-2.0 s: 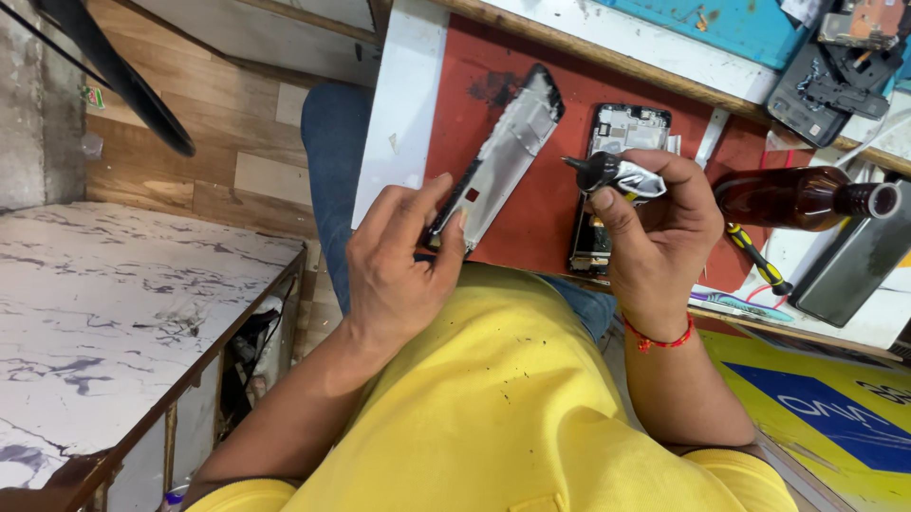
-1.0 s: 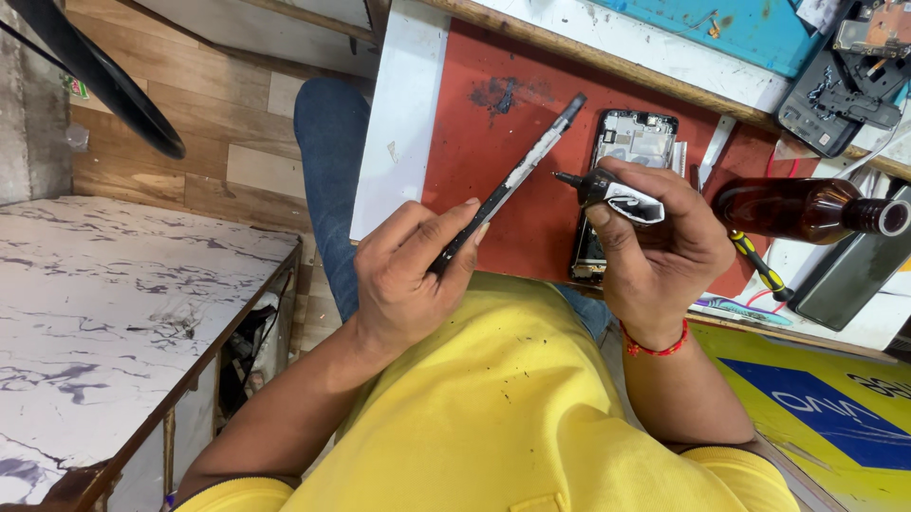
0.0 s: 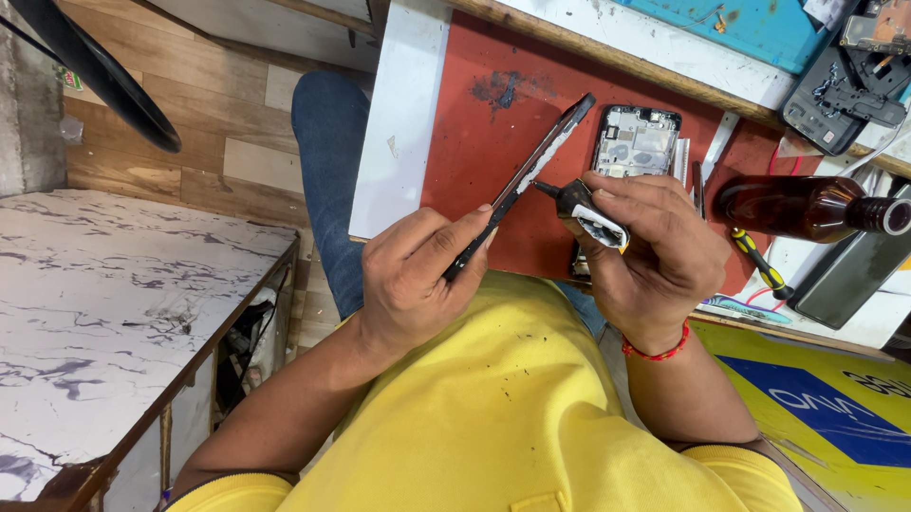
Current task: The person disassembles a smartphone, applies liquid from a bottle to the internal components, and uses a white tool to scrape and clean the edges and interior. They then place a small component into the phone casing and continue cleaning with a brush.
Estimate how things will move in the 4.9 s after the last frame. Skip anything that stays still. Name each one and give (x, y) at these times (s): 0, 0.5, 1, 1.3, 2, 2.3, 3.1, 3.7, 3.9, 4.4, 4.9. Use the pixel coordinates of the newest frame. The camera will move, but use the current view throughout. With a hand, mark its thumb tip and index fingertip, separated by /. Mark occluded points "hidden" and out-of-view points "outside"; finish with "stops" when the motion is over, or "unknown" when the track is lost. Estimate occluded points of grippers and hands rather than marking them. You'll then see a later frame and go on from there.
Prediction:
phone casing with white interior and black edges: (520, 185) (523, 186) (526, 188) (526, 189) (528, 189) (528, 189) (528, 189) (530, 190) (529, 191) (500, 177) (439, 158)
crumpled glue tube with black nozzle: (588, 215) (581, 223) (589, 217) (589, 216) (595, 218) (606, 205) (615, 195) (612, 203) (617, 200) (625, 186) (552, 168)
left hand: (488, 236)/(489, 206) (489, 237)/(491, 209) (488, 242)/(496, 212) (492, 241)/(500, 211) (487, 243)/(497, 213) (491, 242)/(498, 212) (488, 246)/(497, 214) (489, 245)/(497, 216) (489, 245)/(497, 216) (470, 234)/(465, 199) (454, 242)/(407, 205)
right hand: (572, 211)/(598, 197) (606, 237)/(598, 204) (602, 226)/(604, 198) (605, 231)/(609, 201) (605, 223)/(612, 197) (606, 211)/(619, 189) (607, 189)/(630, 173) (610, 208)/(627, 188) (612, 207)/(633, 185) (603, 204)/(641, 164) (683, 111)/(692, 99)

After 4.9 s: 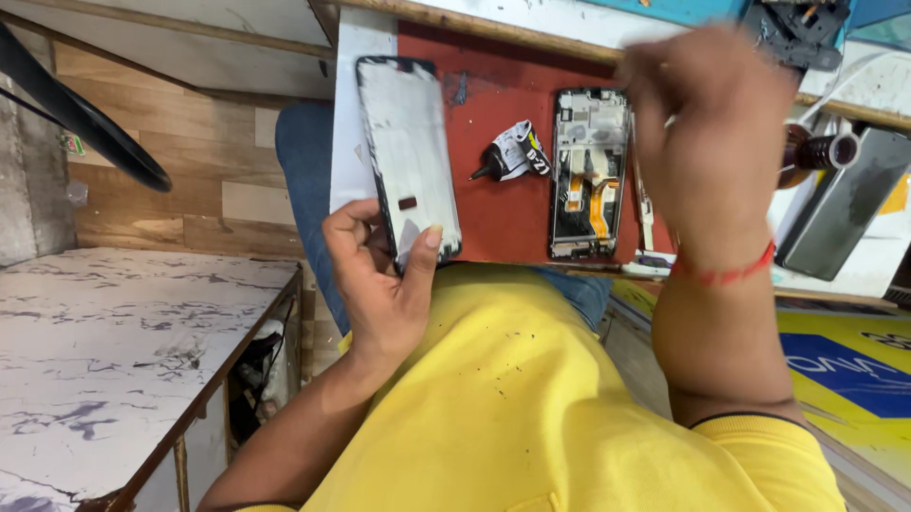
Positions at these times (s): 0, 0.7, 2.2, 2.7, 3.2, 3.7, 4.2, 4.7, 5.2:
phone casing with white interior and black edges: (407, 159) (445, 149) stops
small orange flex component: hidden hidden (426, 109) (425, 110) (416, 118) (410, 117) stops
left hand: (431, 237)/(383, 207) (446, 232)/(408, 167) (412, 151)/(395, 151) (414, 143)/(397, 143) (405, 144)/(394, 155) (398, 143)/(387, 157) stops
right hand: (626, 79)/(630, 67) (665, 5)/(686, 8) (442, 100)/(451, 100) (446, 106)/(457, 108) (452, 103)/(442, 83) (468, 135)/(434, 120) (466, 139)/(426, 119) stops

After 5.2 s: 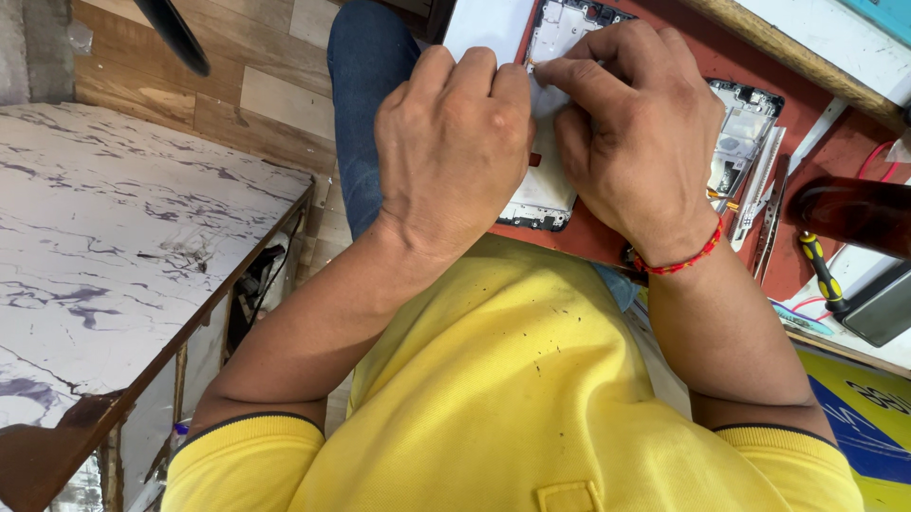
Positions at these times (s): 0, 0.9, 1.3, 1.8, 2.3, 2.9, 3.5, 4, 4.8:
left hand: (505, 95)/(496, 104) (523, 103)/(501, 111) (524, 104)/(501, 108) (524, 106)/(500, 109) (517, 97)/(498, 115) (506, 101)/(493, 127) (504, 104)/(493, 127) (507, 106)/(492, 130) (515, 113)/(501, 119)
right hand: (584, 109)/(548, 77) (584, 110)/(553, 81) (599, 92)/(585, 69) (572, 56)/(586, 54) (572, 60)/(585, 58) (561, 64)/(579, 56) (561, 64)/(577, 59) (562, 63)/(578, 59) (570, 77)/(581, 68)

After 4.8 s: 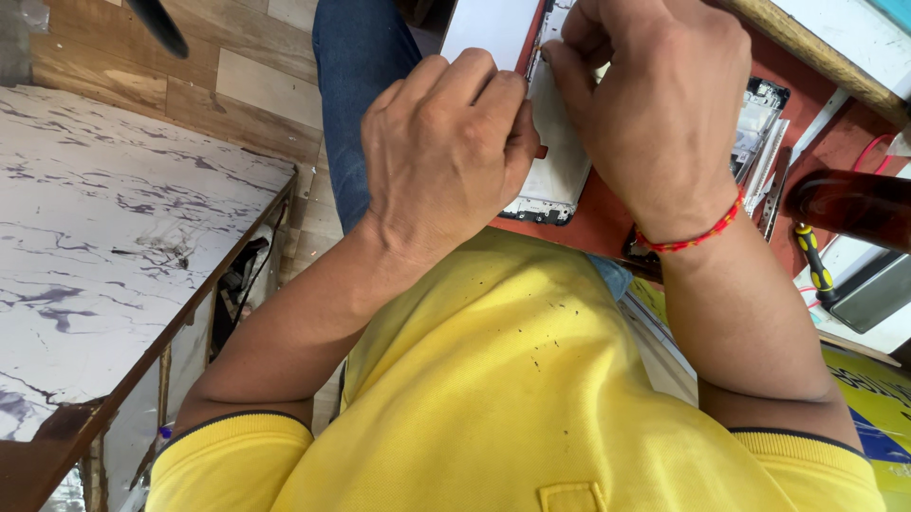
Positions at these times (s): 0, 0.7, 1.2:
left hand: (519, 101)/(505, 107) (528, 91)/(542, 18) (532, 91)/(537, 24)
right hand: (577, 64)/(592, 54) (580, 40)/(601, 39) (609, 110)/(587, 75)

